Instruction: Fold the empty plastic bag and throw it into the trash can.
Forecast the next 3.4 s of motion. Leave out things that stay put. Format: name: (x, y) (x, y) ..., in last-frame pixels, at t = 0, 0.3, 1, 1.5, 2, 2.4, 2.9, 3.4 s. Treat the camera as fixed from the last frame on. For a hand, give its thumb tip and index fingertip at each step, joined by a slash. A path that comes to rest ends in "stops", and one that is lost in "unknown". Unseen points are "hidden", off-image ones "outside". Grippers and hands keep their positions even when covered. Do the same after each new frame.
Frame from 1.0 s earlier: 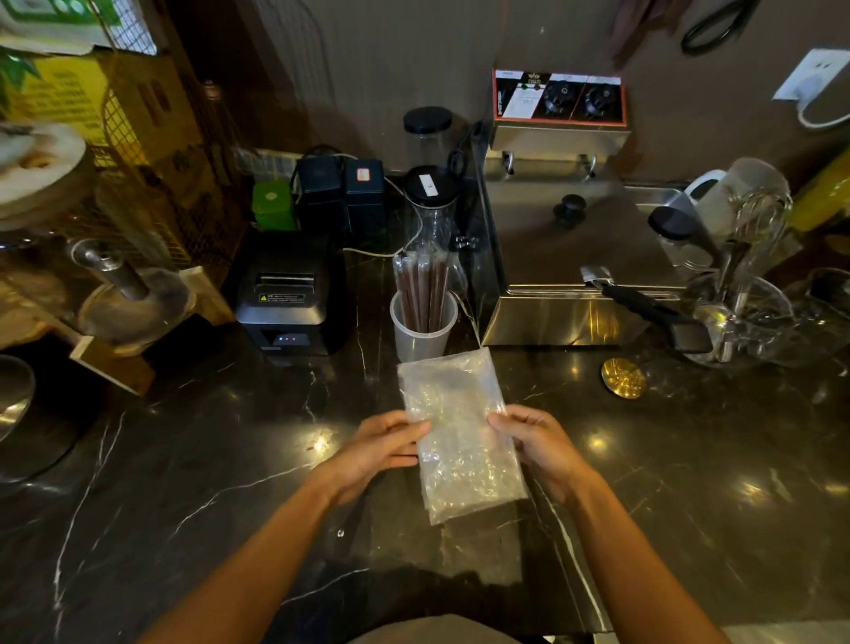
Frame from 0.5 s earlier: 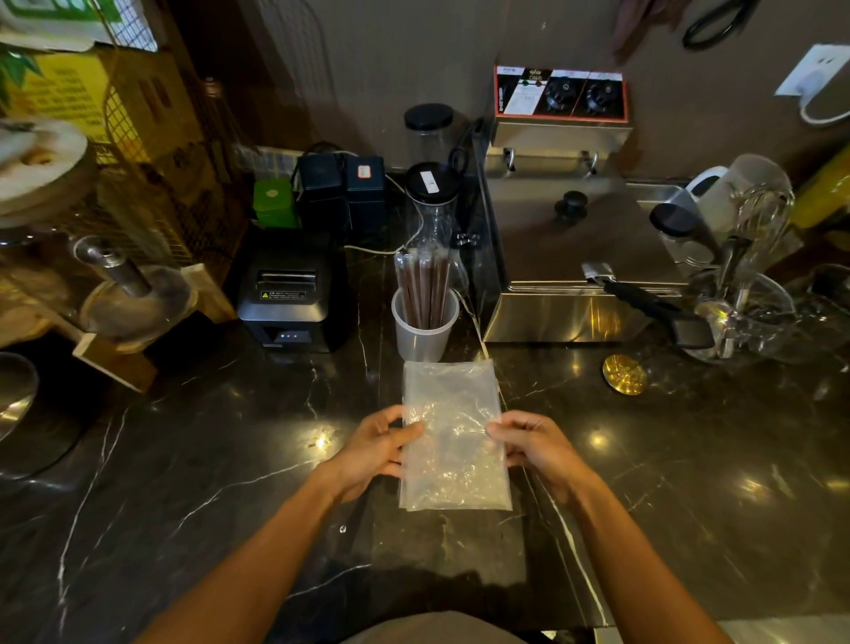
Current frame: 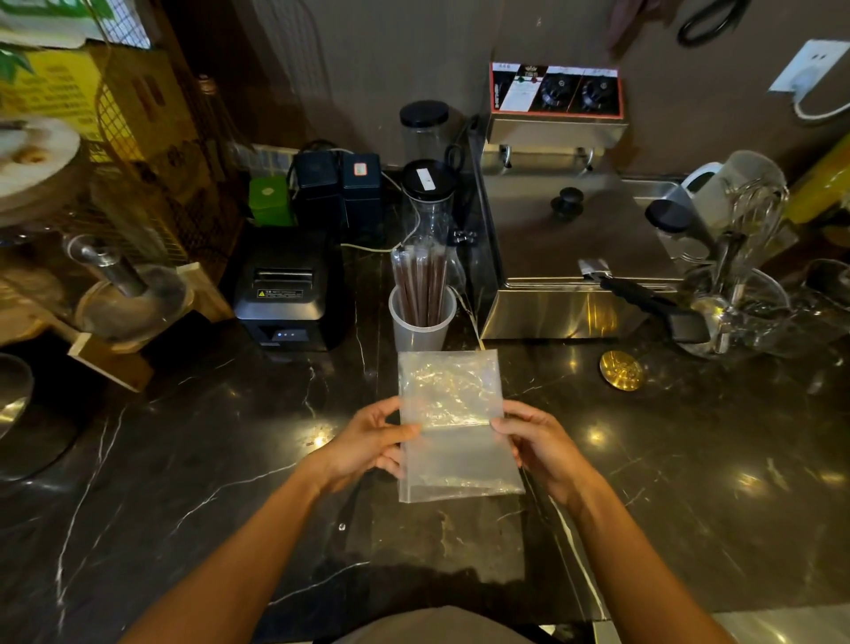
clear plastic bag: (456, 426) (465, 455) (466, 448) (509, 485) (602, 583) outside outside outside
left hand: (421, 430)/(428, 406) (416, 428)/(434, 425) (418, 406)/(434, 406) (473, 479)/(481, 469) (561, 558)/(573, 545) outside outside (545, 643)/(533, 634)
right hand: (492, 424)/(479, 413) (501, 429)/(497, 430) (499, 453)/(487, 453) (547, 507)/(537, 517) (634, 642)/(623, 631) outside outside outside

